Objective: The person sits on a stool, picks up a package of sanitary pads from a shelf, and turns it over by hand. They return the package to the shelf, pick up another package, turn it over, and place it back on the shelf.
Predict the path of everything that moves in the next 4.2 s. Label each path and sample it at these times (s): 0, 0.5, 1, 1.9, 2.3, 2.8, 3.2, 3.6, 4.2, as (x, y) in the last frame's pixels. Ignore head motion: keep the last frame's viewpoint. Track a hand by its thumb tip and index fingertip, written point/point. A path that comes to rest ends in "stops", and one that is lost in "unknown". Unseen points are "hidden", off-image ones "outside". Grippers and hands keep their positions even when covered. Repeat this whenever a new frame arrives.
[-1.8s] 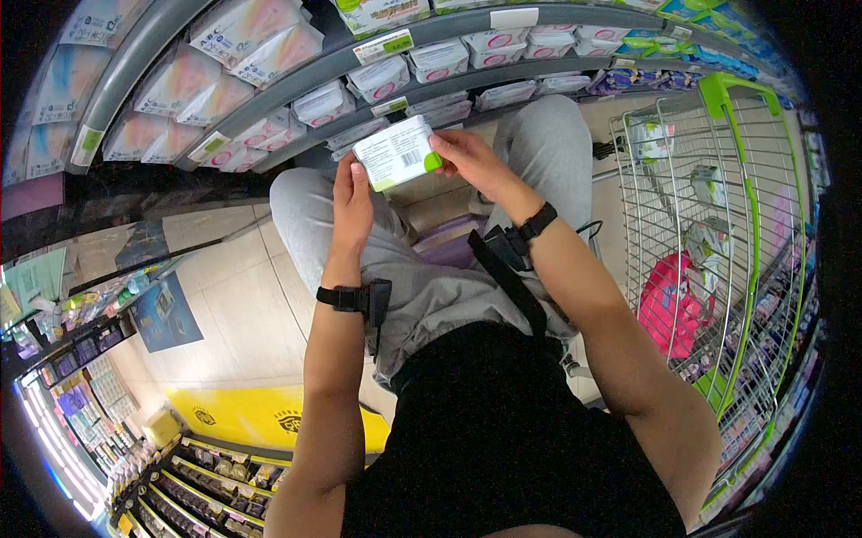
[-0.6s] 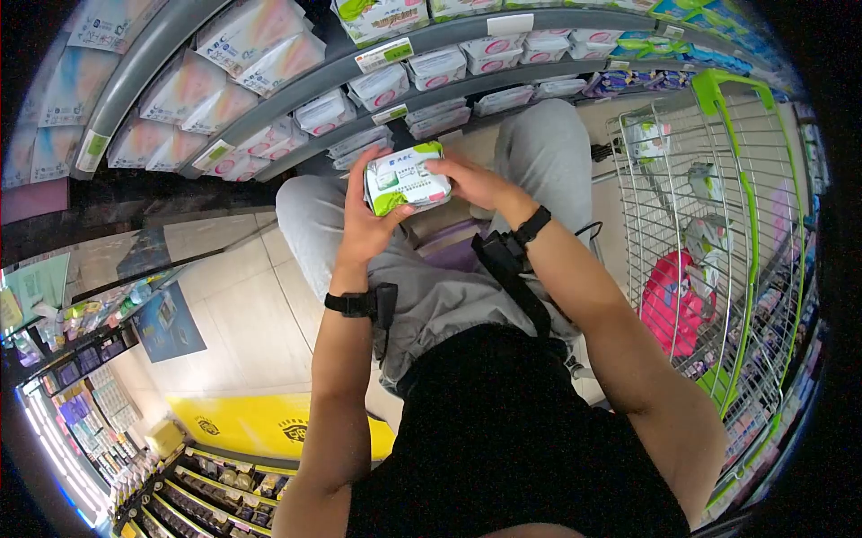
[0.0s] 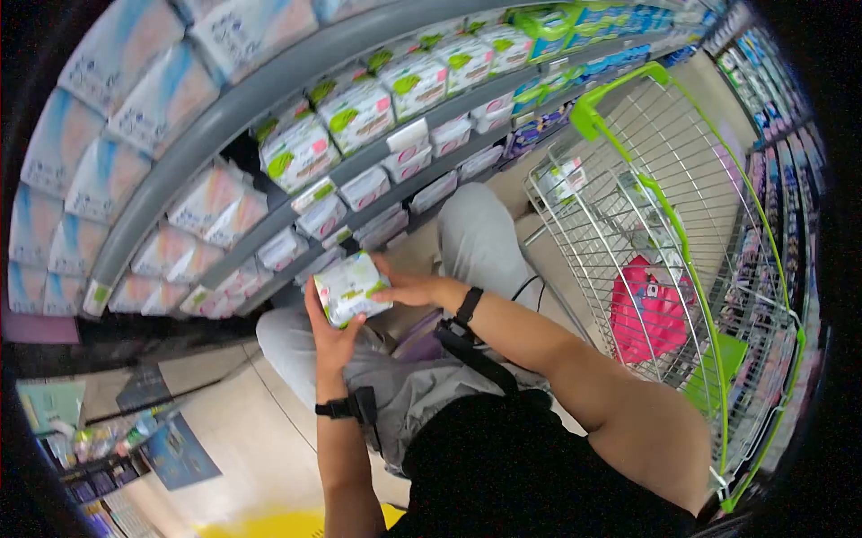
white and green sanitary pad package: (352, 289) (471, 144) (611, 162) stops
white and green sanitary pad package: hidden hidden hidden (504, 44) (501, 46) (384, 198) (357, 294) (360, 290) (346, 288)
left hand: (365, 315)/(316, 278) (387, 332)/(368, 295) (403, 326)/(399, 310) (388, 328)/(384, 313) (388, 328)/(386, 315) (384, 327)/(358, 291) (348, 310)/(322, 292) (323, 305)/(328, 282) (319, 297)/(315, 282)
right hand: (372, 299)/(361, 258) (548, 179)/(501, 137) (551, 137)/(510, 136) (427, 31)/(442, 18) (433, 33)/(449, 11) (377, 241)/(416, 181) (376, 282)/(365, 259) (374, 260)/(364, 264) (368, 261)/(366, 259)

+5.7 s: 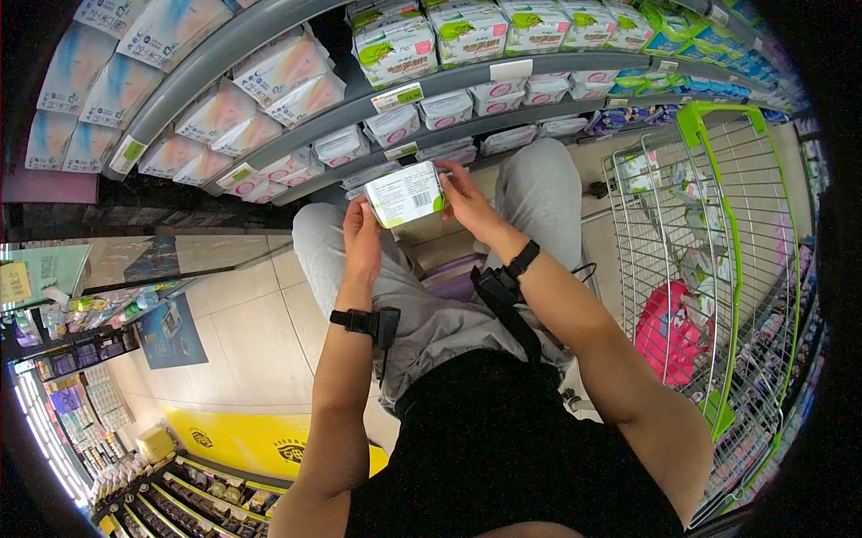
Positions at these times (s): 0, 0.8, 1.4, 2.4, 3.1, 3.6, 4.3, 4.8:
white and green sanitary pad package: (405, 194) (402, 205) (407, 211) (402, 197) (425, 204) (742, 150) hidden hidden
left hand: (363, 202)/(377, 195) (363, 202)/(372, 191) (363, 202)/(381, 199) (365, 207)/(379, 192) (376, 209)/(389, 196) (423, 226)/(424, 206) (441, 261)/(445, 232) (438, 258)/(439, 235)
right hand: (442, 175)/(432, 172) (434, 188)/(425, 191) (437, 187)/(427, 186) (440, 186)/(436, 185) (446, 208)/(432, 186) (745, 176)/(738, 116) outside outside

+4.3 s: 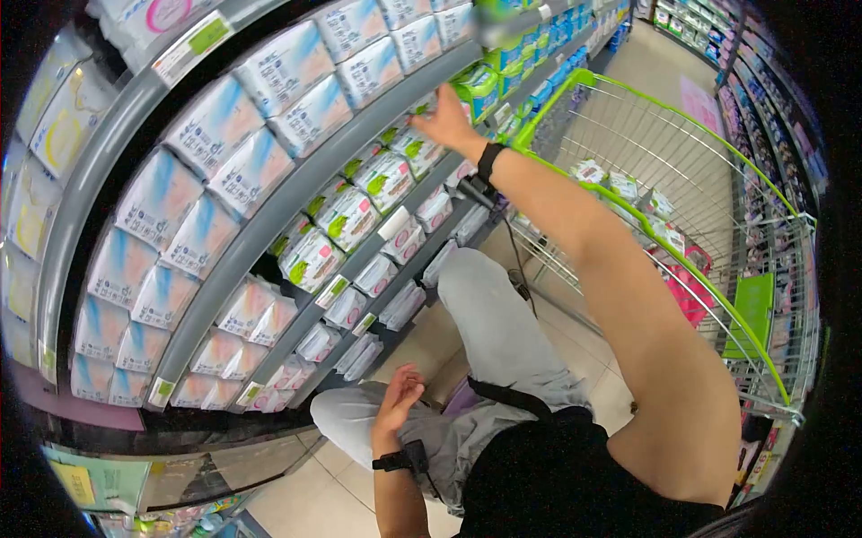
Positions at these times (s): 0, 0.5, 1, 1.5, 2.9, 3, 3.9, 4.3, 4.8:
white and green sanitary pad package: hidden (447, 114) (446, 113) (443, 117) (392, 363) (392, 360) (379, 381) (371, 378) (374, 371)
left hand: (423, 387)/(416, 366) (420, 386)/(414, 370) (424, 389)/(419, 377) (417, 385)/(413, 373) (365, 380)/(376, 368) (359, 377)/(366, 365) (351, 388)/(350, 382) (343, 395)/(352, 387) (352, 387)/(358, 382)
right hand: (414, 114)/(431, 91) (417, 96)/(420, 81) (420, 96)/(423, 84) (412, 100)/(415, 88) (394, 344)/(383, 337) (394, 339)/(387, 339) (396, 369)/(385, 352) (381, 361)/(379, 355) (389, 345)/(380, 344)

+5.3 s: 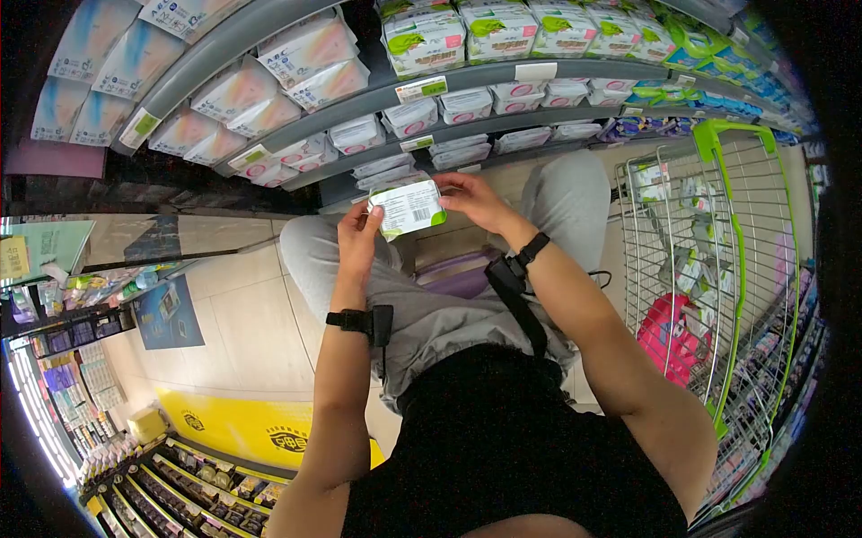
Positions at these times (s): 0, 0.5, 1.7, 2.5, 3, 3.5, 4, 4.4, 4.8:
white and green sanitary pad package: (407, 206) (413, 205) (408, 198) (415, 197) (436, 213) (427, 225) (424, 213) (423, 205) (423, 203)
left hand: (380, 208)/(379, 200) (385, 208)/(387, 202) (378, 205)/(379, 203) (382, 207)/(389, 204) (402, 219)/(399, 229) (395, 212)/(398, 202) (395, 219)/(401, 202) (392, 217)/(399, 209) (391, 208)/(387, 191)
right hand: (440, 200)/(432, 184) (441, 195)/(441, 180) (447, 190)/(444, 178) (447, 190)/(441, 178) (460, 175)/(444, 199) (449, 208)/(440, 205) (457, 201)/(438, 174) (451, 210)/(439, 186) (445, 213)/(437, 185)

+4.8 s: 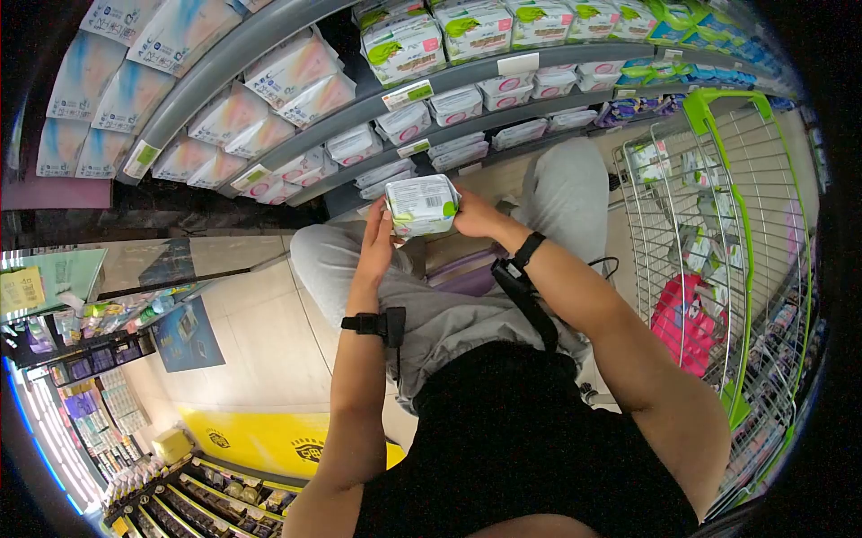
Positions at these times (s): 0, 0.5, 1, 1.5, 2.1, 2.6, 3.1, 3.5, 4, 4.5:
white and green sanitary pad package: (422, 206) (416, 208) (631, 105) (751, 167) hidden hidden hidden hidden hidden hidden
white and green sanitary pad package: (403, 50) (403, 50) (403, 50) (403, 50) (403, 50) (403, 50) (399, 50) (394, 51) (397, 60) (449, 230)
left hand: (390, 214)/(386, 198) (413, 222)/(395, 202) (435, 245)/(425, 214) (446, 255)/(440, 228) (436, 254)/(431, 238) (426, 259)/(423, 244) (436, 257)/(432, 243) (433, 257)/(430, 242) (432, 258)/(428, 244) (441, 268)/(416, 206)
right hand: (445, 214)/(434, 187) (435, 244)/(426, 193) (637, 159)/(632, 104) (765, 196)/(736, 144) (428, 108)/(412, 40) (423, 70)/(405, 41) (423, 74)/(409, 38) (419, 70)/(408, 36) (420, 85)/(410, 55) (462, 184)/(442, 206)

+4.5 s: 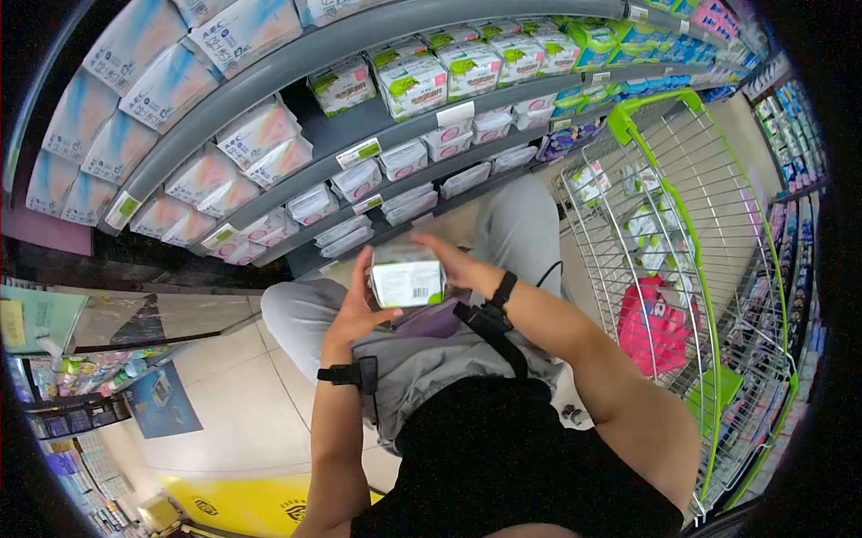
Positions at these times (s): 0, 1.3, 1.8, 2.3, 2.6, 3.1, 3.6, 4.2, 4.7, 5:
white and green sanitary pad package: (407, 276) (384, 267) (381, 262) (381, 262) (384, 259) (386, 260) (391, 258) (705, 129) (659, 209) (659, 209)
left hand: (402, 309)/(374, 254) (364, 266)/(366, 265) (378, 275)/(350, 241) (362, 265)/(352, 250) (382, 278)/(352, 241) (353, 267)/(369, 258) (382, 279)/(366, 248) (389, 277)/(394, 274) (400, 284)/(404, 279) (399, 283)/(401, 278)
right hand: (414, 230)/(398, 252) (402, 285)/(396, 235) (407, 266)/(400, 231) (410, 282)/(400, 228) (411, 262)/(403, 233) (409, 265)/(402, 231) (413, 250)/(400, 230) (703, 158)/(679, 108) (613, 131)/(574, 110) (406, 117)/(413, 78)

